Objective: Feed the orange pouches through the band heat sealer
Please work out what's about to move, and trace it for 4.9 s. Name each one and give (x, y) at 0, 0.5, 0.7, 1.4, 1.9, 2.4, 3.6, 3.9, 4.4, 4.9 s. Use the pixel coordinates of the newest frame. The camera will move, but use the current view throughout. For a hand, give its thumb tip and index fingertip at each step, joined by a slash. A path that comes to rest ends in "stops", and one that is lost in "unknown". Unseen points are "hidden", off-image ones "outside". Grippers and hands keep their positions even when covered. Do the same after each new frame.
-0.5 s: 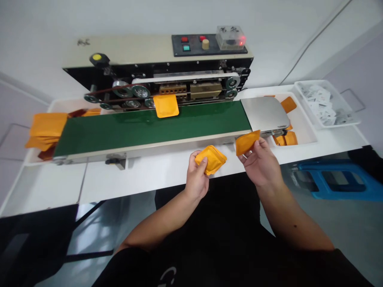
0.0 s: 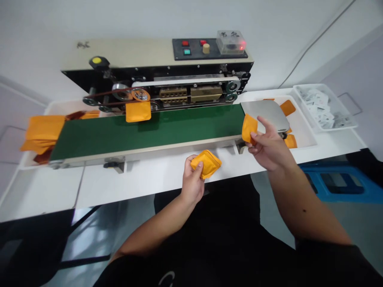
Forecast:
orange pouch: (249, 128) (250, 98) (245, 95) (104, 111) (104, 111) (104, 111) (104, 111) (104, 111) (104, 111) hidden
orange pouch: hidden hidden hidden hidden hidden (231, 160) (247, 97) (240, 95) (218, 101) (218, 101)
orange pouch: (206, 163) (207, 164) (207, 163) (206, 162) (215, 160) (215, 166) (211, 164) (210, 163) (211, 161) (220, 164)
left hand: (202, 162)/(197, 160) (203, 161)/(197, 160) (202, 160)/(197, 159) (201, 160)/(196, 159) (218, 160)/(205, 155) (218, 163)/(209, 160) (208, 160)/(201, 159) (207, 160)/(200, 158) (208, 157)/(201, 151) (222, 162)/(218, 158)
right hand: (249, 133)/(256, 120) (253, 99)/(258, 101) (249, 97)/(255, 98) (242, 125)/(247, 124) (221, 167)/(226, 158) (239, 157)/(240, 158) (250, 97)/(253, 101) (244, 94)/(248, 101) (240, 149)/(241, 148) (228, 164)/(230, 158)

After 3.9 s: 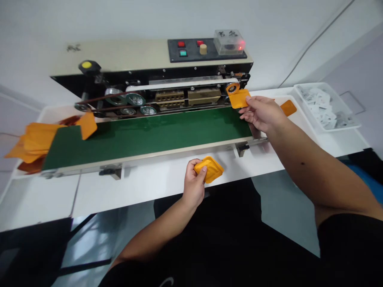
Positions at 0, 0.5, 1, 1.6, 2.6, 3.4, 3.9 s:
orange pouch: (239, 98) (216, 104) (216, 104) (216, 104) (216, 104) (216, 104) hidden
orange pouch: hidden hidden (228, 167) (241, 160) (257, 105) (235, 100) (211, 106)
orange pouch: (209, 169) (210, 166) (220, 170) (219, 171) (214, 169) (212, 166) (214, 166)
left hand: (206, 166)/(200, 163) (208, 163)/(200, 155) (223, 169)/(218, 163) (218, 170)/(215, 166) (212, 168)/(210, 165) (209, 164)/(207, 163) (212, 164)/(209, 163)
right hand: (243, 96)/(248, 103) (241, 155)/(242, 152) (229, 170)/(230, 162) (243, 160)/(253, 154) (257, 111)/(261, 106) (240, 98)/(246, 101) (228, 168)/(230, 161)

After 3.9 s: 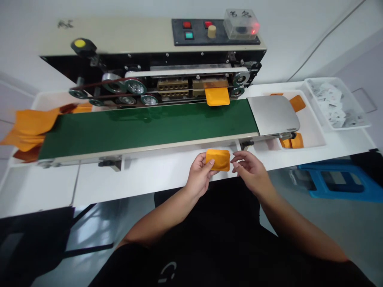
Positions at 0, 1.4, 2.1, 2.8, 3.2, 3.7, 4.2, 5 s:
orange pouch: (218, 159) (259, 92) (236, 93) stops
orange pouch: (217, 161) (214, 167) (212, 167) (224, 164) (230, 164) (265, 137) (271, 115) (253, 92)
left hand: (215, 159)/(211, 157) (215, 164)/(211, 163) (210, 164)/(207, 163) (218, 164)/(214, 166) (218, 169)/(215, 169) (212, 171)/(212, 171) stops
right hand: (232, 163)/(233, 157) (263, 99)/(265, 95) (253, 97)/(257, 96) (223, 176)/(222, 168) (230, 169)/(227, 167) (265, 142)/(267, 146) (271, 119)/(273, 124) (260, 98)/(261, 97)

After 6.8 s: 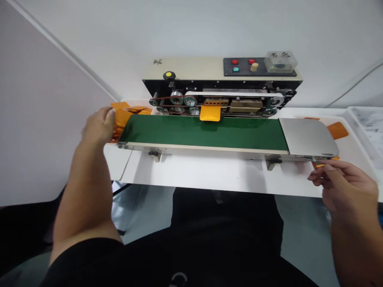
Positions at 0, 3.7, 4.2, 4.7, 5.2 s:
stack of orange pouches: hidden hidden hidden (268, 176) (245, 178)

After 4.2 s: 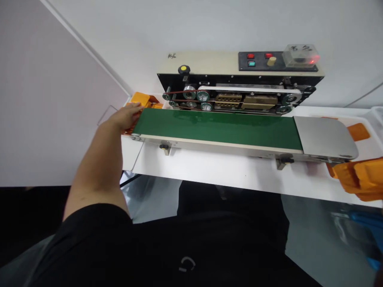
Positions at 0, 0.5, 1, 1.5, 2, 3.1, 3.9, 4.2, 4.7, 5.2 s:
stack of orange pouches: hidden (279, 173) (255, 175) (256, 179) (256, 180) (235, 171) (232, 171) (233, 173) (241, 182) (243, 188)
orange pouch: hidden hidden hidden hidden (264, 170) (317, 121) (299, 108) (283, 109) stops

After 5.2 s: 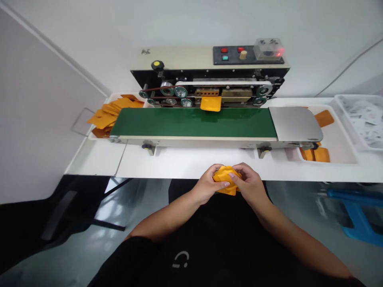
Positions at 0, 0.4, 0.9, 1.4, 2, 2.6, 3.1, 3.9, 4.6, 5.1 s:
stack of orange pouches: (227, 179) (230, 182) (226, 178) (224, 176) (222, 174) (222, 173) (221, 171) (235, 161) (232, 162) (227, 160)
orange pouch: hidden (234, 172) (265, 152) (274, 141) (293, 110) (276, 101) (253, 103) stops
orange pouch: hidden hidden hidden hidden hidden hidden hidden hidden (247, 157) (267, 141)
right hand: (229, 174)/(230, 173) (240, 167)/(242, 167) (269, 149)/(270, 149) (276, 144)/(285, 141) (295, 115)/(297, 111) (279, 105)/(283, 102) (278, 114)/(281, 115) (239, 164)/(241, 152) (247, 161)/(252, 146) (267, 146)/(276, 124)

